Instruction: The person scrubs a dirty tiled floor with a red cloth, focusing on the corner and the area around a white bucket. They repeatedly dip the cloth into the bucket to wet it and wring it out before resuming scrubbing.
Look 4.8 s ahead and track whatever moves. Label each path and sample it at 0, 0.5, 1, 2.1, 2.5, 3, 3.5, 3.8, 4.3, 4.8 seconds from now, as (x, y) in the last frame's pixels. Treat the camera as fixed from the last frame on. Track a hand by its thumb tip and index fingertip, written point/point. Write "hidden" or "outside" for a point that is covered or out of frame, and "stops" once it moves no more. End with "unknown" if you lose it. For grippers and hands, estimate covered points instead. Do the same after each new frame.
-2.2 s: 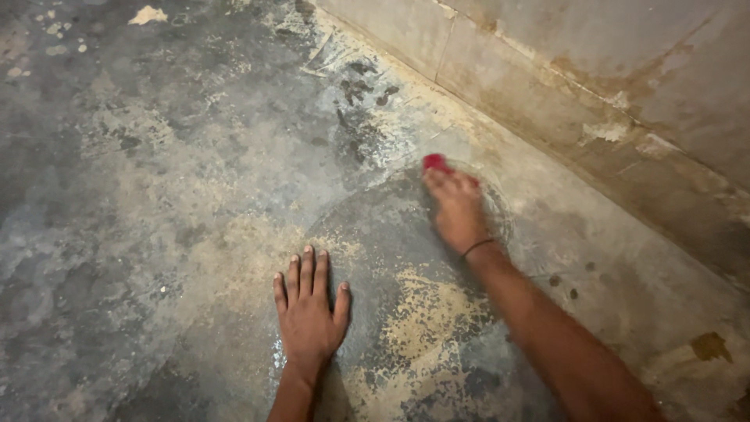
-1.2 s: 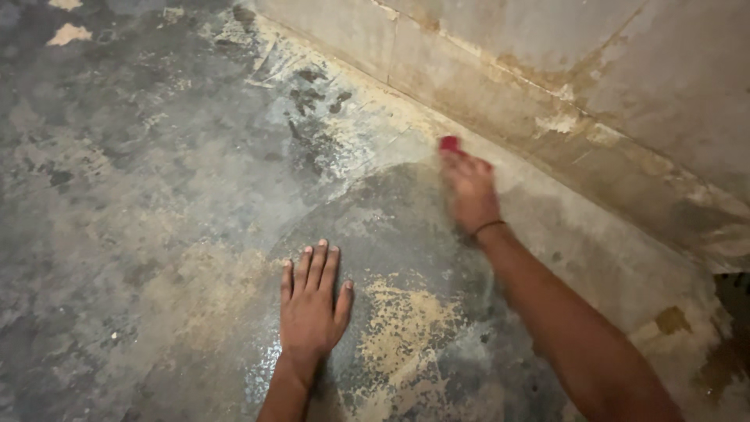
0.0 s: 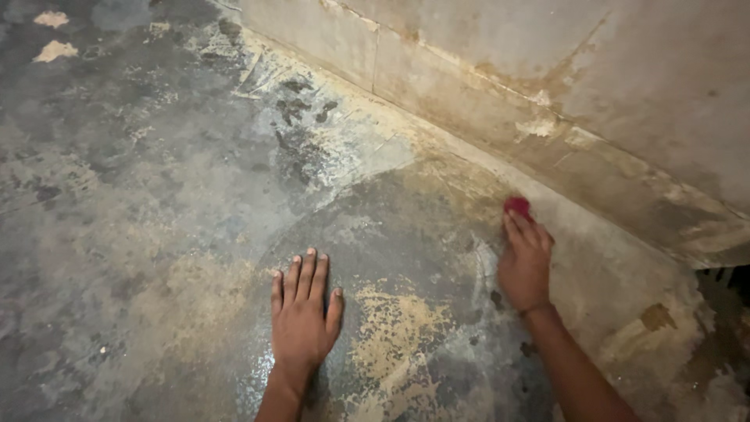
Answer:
red cloth: (520, 213) (441, 148) (331, 220) (405, 157) (368, 184) (381, 137) (268, 233) (371, 147) (269, 201) (274, 220)
left hand: (335, 292)/(321, 257) (337, 292)/(321, 255) (335, 288)/(303, 256) (330, 296)/(300, 262) (332, 296)/(302, 262) (333, 298)/(304, 264) (334, 300)/(308, 275) (330, 301)/(304, 268) stops
right hand: (510, 245)/(504, 216) (426, 181)/(419, 155) (349, 252)/(318, 236) (410, 194)/(392, 165) (372, 224)/(349, 197) (389, 171)/(368, 147) (294, 252)/(252, 258) (377, 164)/(358, 148) (287, 225)/(249, 222) (282, 239)/(293, 198)

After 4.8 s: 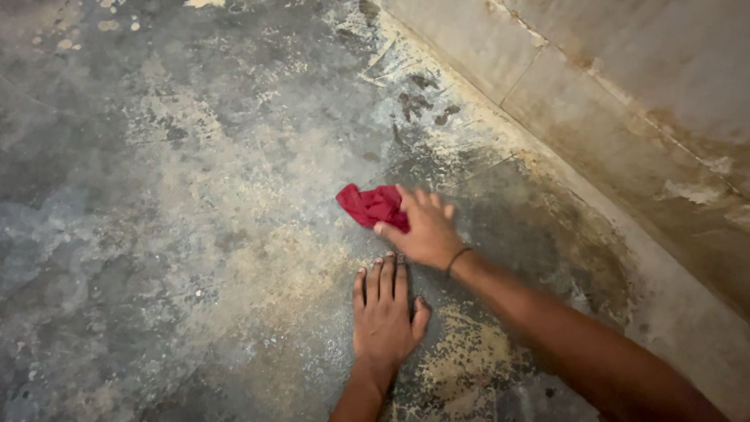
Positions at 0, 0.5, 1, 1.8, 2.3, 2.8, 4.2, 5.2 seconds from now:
red cloth: (375, 206) (372, 199) (369, 203) (506, 150) (448, 150) (386, 179) (471, 111) (473, 93)
left hand: (418, 302)/(397, 262) (420, 301)/(401, 262) (420, 302)/(399, 263) (422, 303)/(405, 263) (422, 305)/(405, 265) (424, 307)/(407, 268) (394, 164)/(371, 129) (393, 157)/(376, 126)
right hand: (379, 227)/(397, 190) (386, 214)/(397, 193) (385, 215)/(377, 197) (492, 162)/(497, 137) (429, 163)/(419, 146) (383, 197)/(351, 188) (445, 130)/(439, 103) (450, 107)/(448, 74)

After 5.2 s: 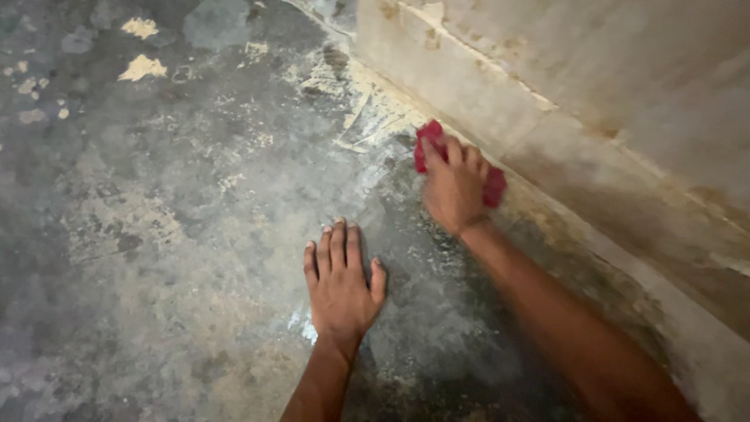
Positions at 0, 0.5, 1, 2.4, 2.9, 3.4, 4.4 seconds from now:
red cloth: (457, 162) (385, 157) (483, 211) (441, 173) (418, 116) (375, 76) (534, 215)
left hand: (375, 261)/(350, 225) (373, 261)/(346, 223) (369, 265)/(343, 228) (366, 255)/(342, 221) (367, 252)/(340, 217) (371, 255)/(346, 219) (418, 319)/(395, 281)
right hand: (433, 177)/(426, 142) (367, 178)/(347, 152) (460, 229)/(445, 198) (412, 187)/(417, 152) (386, 124)/(393, 90) (358, 101)/(345, 62) (524, 248)/(518, 207)

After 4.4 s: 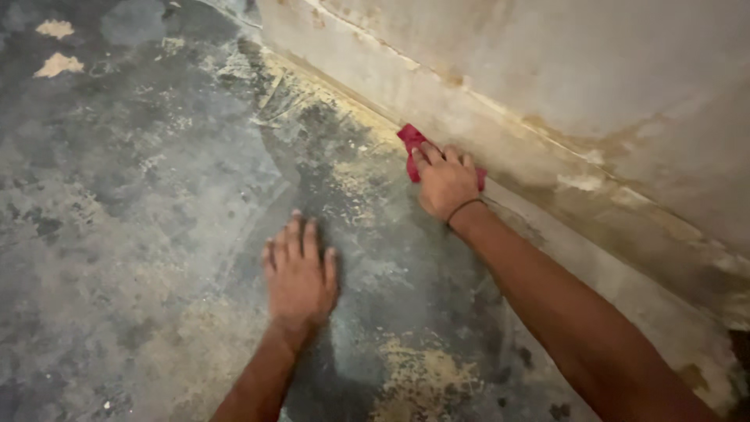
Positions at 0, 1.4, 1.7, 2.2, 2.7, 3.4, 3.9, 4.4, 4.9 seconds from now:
red cloth: (431, 158) (434, 359) (515, 295) (519, 357) (539, 303) (511, 270) (432, 350) (405, 285) (454, 295)
left hand: (330, 251)/(308, 221) (402, 338)/(379, 297) (399, 351)/(376, 308) (408, 356)/(386, 312) (416, 363)/(396, 317) (409, 388)/(391, 342) (354, 385)/(325, 338) (352, 397)/(318, 353) (327, 394)/(296, 353)
right hand: (427, 188)/(418, 153) (432, 393)/(409, 356) (515, 323)/(505, 291) (503, 379)/(501, 355) (519, 312)/(518, 293) (492, 276)/(492, 263) (429, 372)/(414, 357) (386, 300)/(382, 284) (443, 307)/(430, 283)

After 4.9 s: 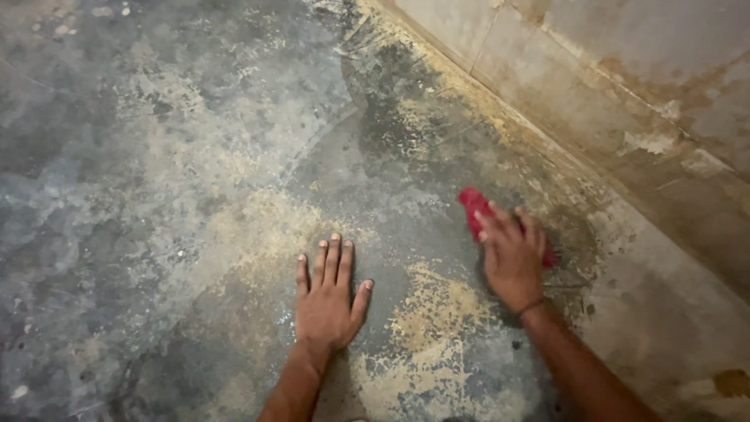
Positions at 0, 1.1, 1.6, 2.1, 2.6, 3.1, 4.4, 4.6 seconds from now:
red cloth: (500, 226) (472, 196) (448, 253) (451, 173) (384, 252) (356, 182) (303, 236) (345, 210)
left hand: (366, 282)/(344, 241) (365, 283)/(344, 244) (363, 283)/(342, 242) (353, 284)/(349, 240) (293, 271)/(277, 234) (257, 287)/(229, 256) (245, 284)/(215, 257) (246, 283)/(220, 258)
right hand: (487, 236)/(479, 213) (452, 203)/(444, 181) (438, 268)/(422, 252) (433, 186)/(426, 164) (370, 273)/(353, 250) (338, 196)/(329, 174) (307, 258)/(276, 244) (344, 231)/(316, 210)

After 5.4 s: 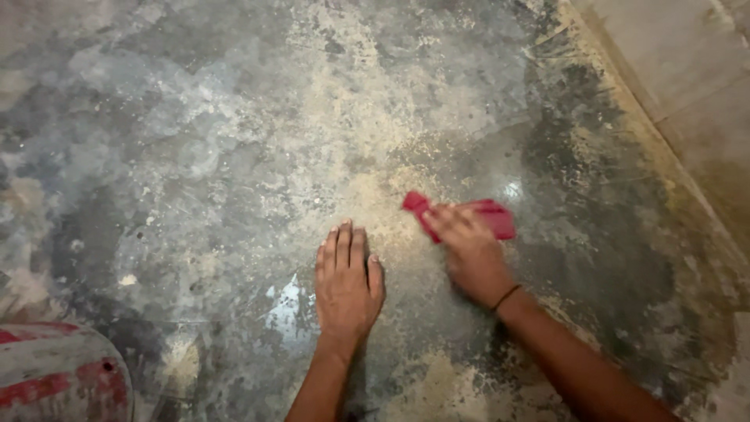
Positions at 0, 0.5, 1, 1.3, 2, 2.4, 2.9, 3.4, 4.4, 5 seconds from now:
red cloth: (461, 218) (402, 181) (454, 216) (392, 188) (427, 188) (395, 248) (370, 194) (431, 250) (431, 201) (376, 250)
left hand: (373, 257)/(358, 227) (370, 259)/(343, 221) (370, 258)/(353, 227) (368, 261)/(343, 225) (349, 267)/(317, 232) (325, 265)/(300, 231) (312, 262)/(296, 231) (318, 262)/(298, 233) (319, 260)/(297, 235) (310, 255)/(288, 230)
right hand: (456, 244)/(429, 213) (391, 201)/(369, 178) (437, 238)/(421, 201) (379, 205)/(356, 178) (408, 203)/(392, 170) (393, 274)/(359, 251) (359, 211)/(333, 185) (426, 271)/(393, 245) (423, 228)/(401, 189) (371, 279)/(343, 253)

